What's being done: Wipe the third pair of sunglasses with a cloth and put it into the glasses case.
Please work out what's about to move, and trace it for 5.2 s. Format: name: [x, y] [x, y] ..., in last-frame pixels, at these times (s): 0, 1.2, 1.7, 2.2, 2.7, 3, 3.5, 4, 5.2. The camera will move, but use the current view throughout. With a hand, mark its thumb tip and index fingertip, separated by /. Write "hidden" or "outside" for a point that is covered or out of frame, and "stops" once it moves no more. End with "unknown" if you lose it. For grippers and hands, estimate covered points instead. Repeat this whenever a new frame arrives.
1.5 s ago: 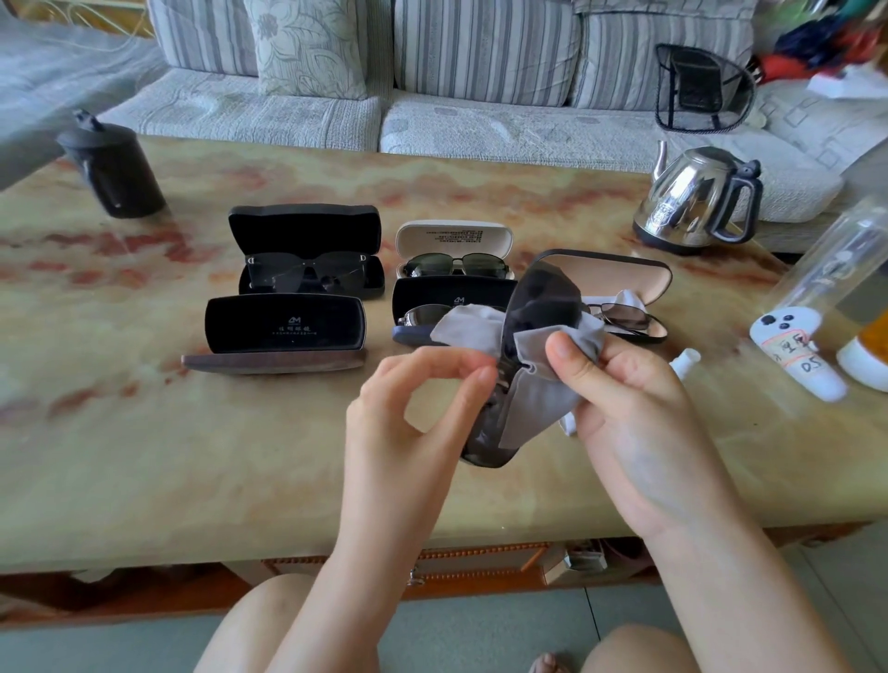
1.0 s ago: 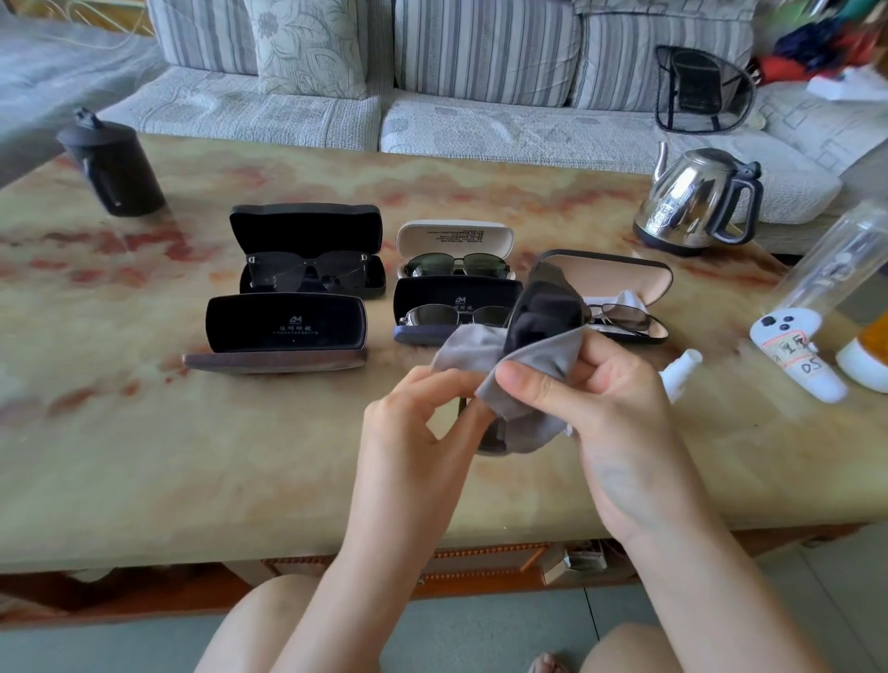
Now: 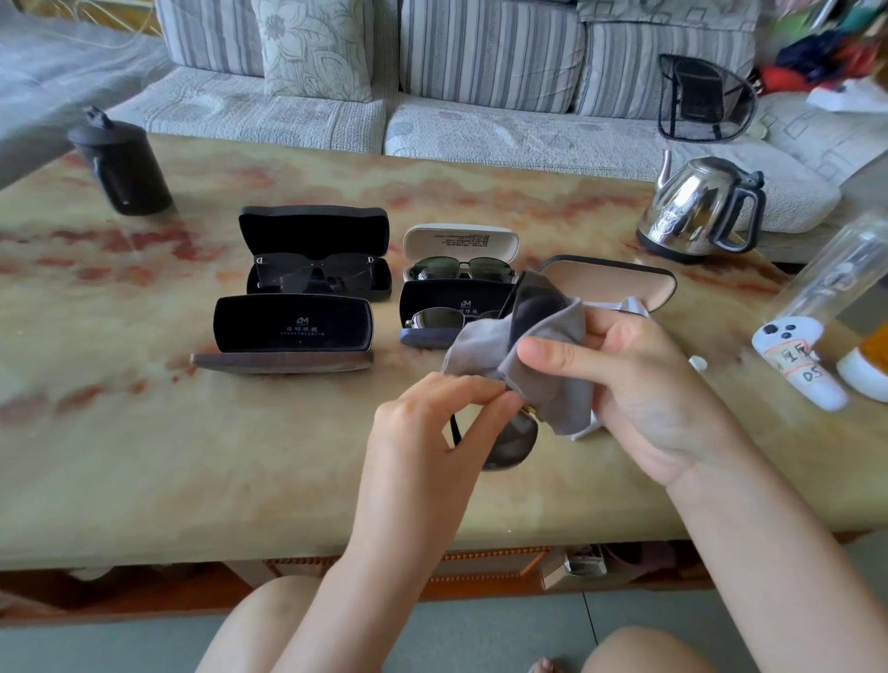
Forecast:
dark sunglasses with gold nose pads: [516, 395] [507, 375] [487, 360] [486, 395] [489, 401] [495, 394] [488, 393] [485, 374] [485, 388]
grey cleaning cloth: [534, 361] [535, 403] [598, 395] [513, 349] [538, 405] [570, 393] [538, 403] [579, 379] [587, 422]
left hand: [516, 400]/[519, 400] [492, 385]/[508, 393] [465, 353]/[489, 374] [486, 367]/[483, 387] [514, 371]/[491, 392] [499, 378]/[496, 397] [484, 372]/[481, 401] [477, 359]/[495, 370] [486, 377]/[495, 394]
right hand: [521, 356]/[524, 343] [542, 359]/[508, 367] [628, 381]/[589, 347] [504, 381]/[488, 383] [524, 426]/[507, 434] [566, 433]/[551, 427] [489, 401]/[493, 418] [533, 366]/[537, 396] [555, 444]/[538, 425]

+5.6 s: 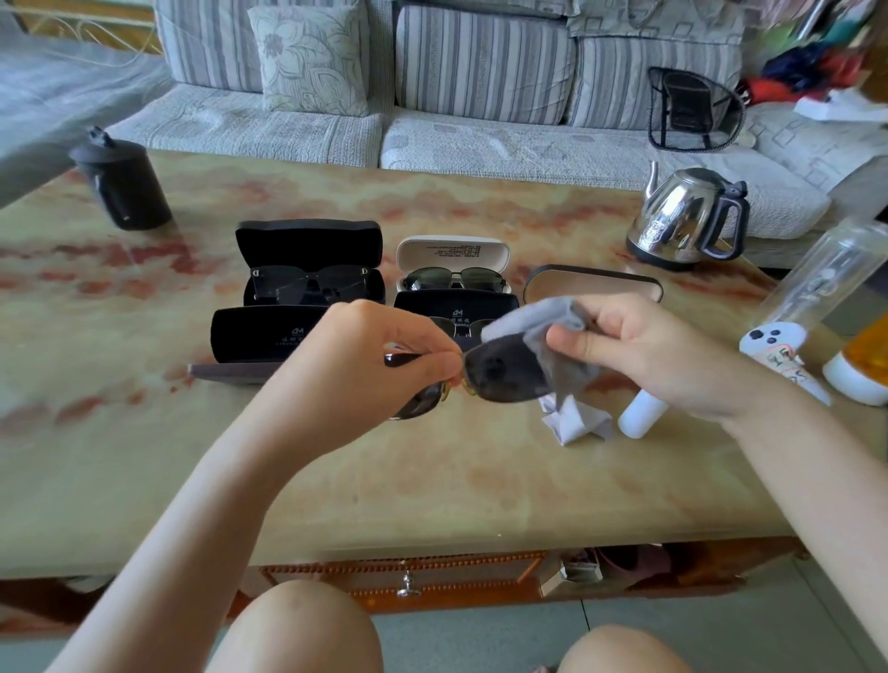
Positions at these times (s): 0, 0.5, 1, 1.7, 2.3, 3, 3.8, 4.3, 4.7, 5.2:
dark sunglasses with gold nose pads: [463, 372] [480, 340] [498, 336] [475, 357] [472, 354] [479, 341] [477, 350] [457, 352] [471, 353] [453, 345]
grey cleaning cloth: [552, 340] [525, 431] [500, 421] [497, 437] [484, 427] [501, 413] [508, 406] [520, 431] [508, 417] [497, 442]
left hand: [458, 360]/[473, 372] [469, 333]/[476, 336] [479, 350]/[504, 345] [475, 393]/[497, 378] [468, 388]/[471, 393] [485, 402]/[499, 397] [487, 390]/[502, 396] [449, 355]/[478, 341] [479, 380]/[507, 383] [437, 347]/[467, 334]
right hand: [541, 334]/[517, 343] [564, 418]/[505, 397] [479, 385]/[454, 383] [475, 372]/[452, 400] [475, 415]/[452, 405] [466, 413]/[472, 420] [493, 379]/[463, 402] [486, 440]/[474, 431] [491, 414]/[470, 396] [461, 462]/[487, 468]

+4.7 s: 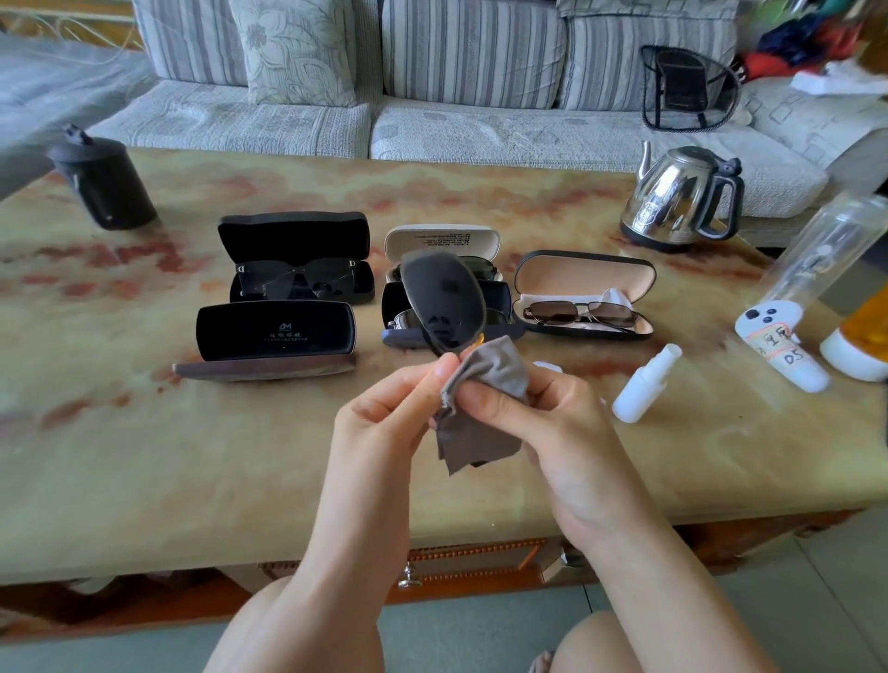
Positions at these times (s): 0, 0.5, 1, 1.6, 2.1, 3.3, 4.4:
dark sunglasses with gold nose pads: [451, 341] [434, 334] [436, 330] [427, 313] [426, 341] [423, 378] [414, 391]
grey cleaning cloth: [481, 405] [476, 432] [476, 428] [512, 418] [531, 460] stops
pale lavender cleaning cloth: [548, 368] [548, 368] [548, 368] [548, 368] [548, 368] [453, 336] [474, 417]
left hand: [458, 368]/[490, 371] [416, 336]/[449, 322] [420, 339]/[453, 343] [426, 299]/[438, 318] [427, 336]/[429, 354] [422, 371]/[423, 382] [440, 376]/[440, 391]
right hand: [473, 403]/[453, 386] [447, 453]/[472, 458] [491, 402]/[499, 429] [497, 432]/[525, 447] [548, 334]/[537, 323] [469, 344]/[483, 326] [429, 412]/[439, 401]

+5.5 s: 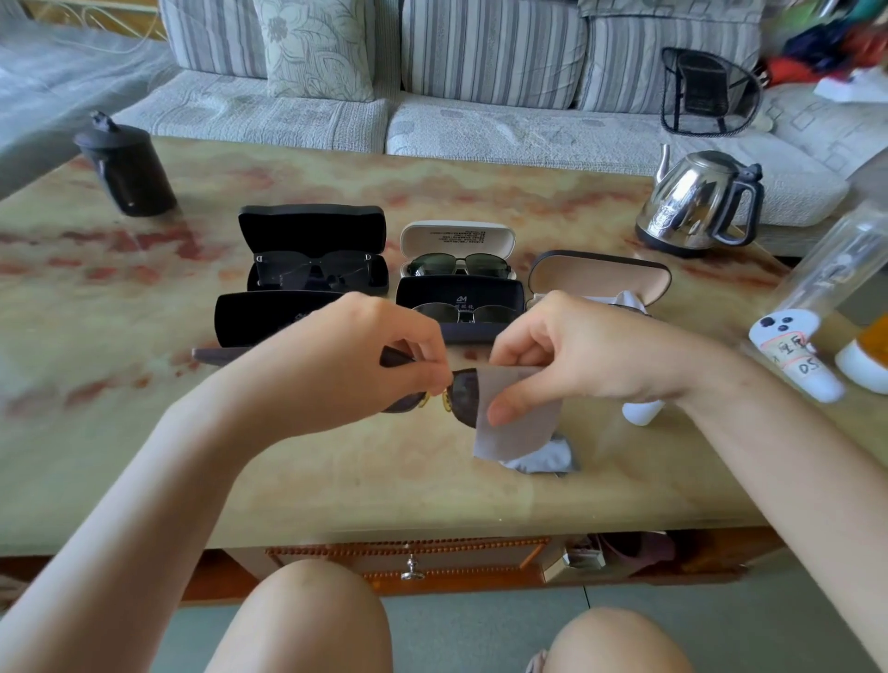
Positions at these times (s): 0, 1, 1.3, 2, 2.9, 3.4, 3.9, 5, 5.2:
dark sunglasses with gold nose pads: [441, 389] [448, 386] [436, 391] [445, 371] [450, 385] [430, 345] [463, 361] [477, 361] [470, 360]
pale lavender cleaning cloth: [516, 412] [527, 413] [488, 418] [532, 414] [542, 401] [557, 333] [503, 396] [481, 408] [488, 408]
left hand: [452, 374]/[447, 389] [455, 373]/[453, 389] [453, 365]/[453, 387] [450, 354]/[448, 374] [460, 370]/[458, 385] [430, 329]/[435, 347] [455, 345]/[469, 357] [467, 367]/[485, 377] [468, 362]/[496, 393]
right hand: [481, 418]/[488, 404] [491, 420]/[505, 405] [436, 398]/[454, 397] [517, 422]/[505, 397] [534, 416]/[488, 354] [570, 300]/[541, 308] [497, 367]/[471, 361] [449, 409]/[436, 404] [466, 387]/[451, 406]

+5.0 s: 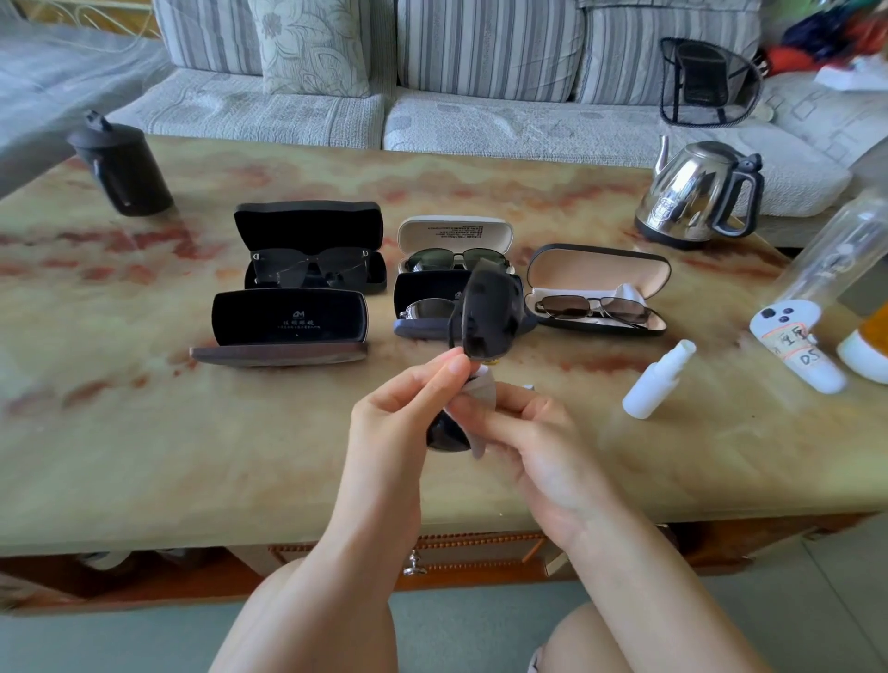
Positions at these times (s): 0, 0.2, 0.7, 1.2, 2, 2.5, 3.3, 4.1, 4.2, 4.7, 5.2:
dark sunglasses with gold nose pads: [475, 355] [467, 354] [475, 363] [472, 362] [460, 349] [432, 318] [438, 315] [439, 311] [440, 325] [429, 329] [437, 339]
pale lavender cleaning cloth: [479, 402] [486, 403] [493, 406] [497, 399] [494, 393] [473, 398] [473, 414] [510, 385] [460, 385] stops
left hand: [464, 362]/[482, 372] [465, 357]/[494, 387] [457, 380]/[483, 367] [474, 371]/[487, 392] [459, 341]/[476, 340] [422, 314]/[445, 317] [421, 308]/[448, 310] [435, 294]/[457, 322] [439, 306]/[456, 338] [425, 319]/[438, 340] [428, 326]/[437, 349]
right hand: [446, 404]/[434, 400] [464, 382]/[448, 401] [464, 402]/[443, 392] [478, 388]/[449, 403] [460, 368]/[443, 374] [424, 422]/[436, 414] [423, 427]/[423, 420] [485, 368]/[494, 379] [509, 340]/[514, 365] [546, 276]/[509, 287] [548, 309]/[522, 315]

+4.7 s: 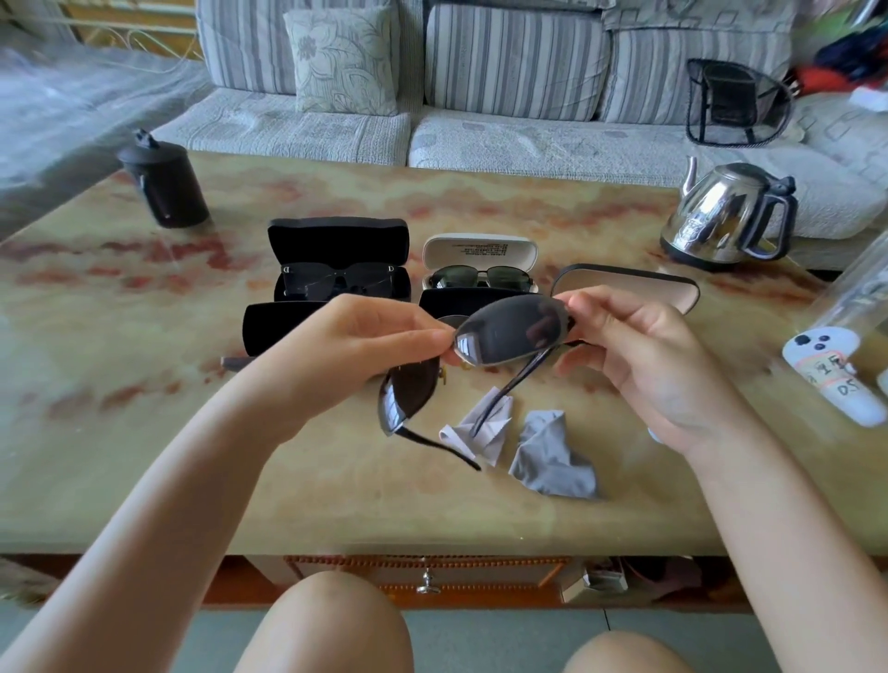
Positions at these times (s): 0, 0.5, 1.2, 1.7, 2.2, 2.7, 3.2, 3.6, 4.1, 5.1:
dark sunglasses with gold nose pads: [458, 350] [466, 360] [457, 336] [451, 364] [419, 364] [358, 349] [334, 330] [385, 344] [409, 358] [434, 402]
left hand: [454, 340]/[466, 360] [457, 347]/[465, 369] [405, 427]/[395, 339] [406, 418]/[390, 332] [369, 419]/[364, 328] [309, 386]/[311, 317] [260, 368]/[255, 308] [320, 384]/[309, 322] [356, 406]/[338, 329] [393, 401]/[391, 325]
right hand: [577, 301]/[539, 310] [579, 334]/[551, 339] [585, 326]/[555, 334] [555, 368]/[528, 366] [490, 327]/[460, 330] [368, 348]/[368, 346] [348, 333]/[345, 331] [406, 346]/[398, 350] [412, 369]/[412, 359] [451, 404]/[444, 409]

